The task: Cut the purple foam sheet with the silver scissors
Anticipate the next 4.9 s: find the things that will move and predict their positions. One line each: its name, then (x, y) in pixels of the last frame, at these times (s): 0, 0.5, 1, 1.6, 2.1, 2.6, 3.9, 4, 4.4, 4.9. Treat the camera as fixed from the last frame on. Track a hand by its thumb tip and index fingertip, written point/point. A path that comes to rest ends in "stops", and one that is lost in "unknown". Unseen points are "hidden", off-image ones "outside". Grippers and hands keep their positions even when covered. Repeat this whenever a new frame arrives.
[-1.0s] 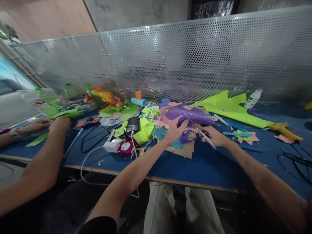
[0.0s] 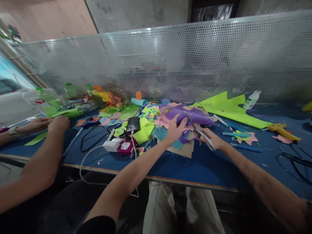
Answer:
right hand: (199, 138)/(198, 138) (199, 139)/(199, 140) (199, 136)/(197, 136) (203, 136)/(197, 137) (202, 136)/(197, 137) (201, 135)/(199, 136) (196, 135)/(194, 137) (196, 134)/(194, 138) (194, 134)/(194, 137) (198, 136)/(195, 135)

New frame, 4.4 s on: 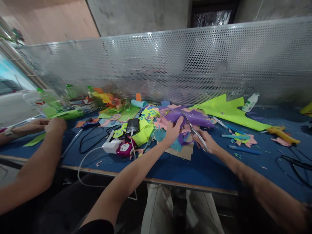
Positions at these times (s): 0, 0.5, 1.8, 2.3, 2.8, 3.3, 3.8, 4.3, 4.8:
silver scissors: (193, 129) (194, 129) hidden (195, 129) (202, 122) (210, 115) (213, 115) (216, 115) (212, 115)
left hand: (183, 117)/(183, 126) (187, 120)/(184, 126) (186, 121)/(183, 129) (187, 122)/(183, 131) (190, 123)/(181, 128) (195, 129)/(188, 133) (196, 130)/(188, 135) (193, 133)/(193, 134) (195, 132)/(191, 130)

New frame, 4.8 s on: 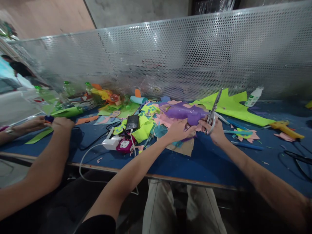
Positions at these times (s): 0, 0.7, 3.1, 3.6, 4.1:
silver scissors: (214, 110) (205, 116) (202, 120) (206, 118) (199, 126)
left hand: (196, 128)/(191, 126) (184, 113)/(184, 121) (192, 119)/(189, 125) (195, 123)/(191, 131) (187, 115)/(185, 127)
right hand: (200, 121)/(204, 120) (203, 123)/(199, 126) (197, 127)/(199, 126) (199, 124)/(202, 123) (194, 131)/(196, 130)

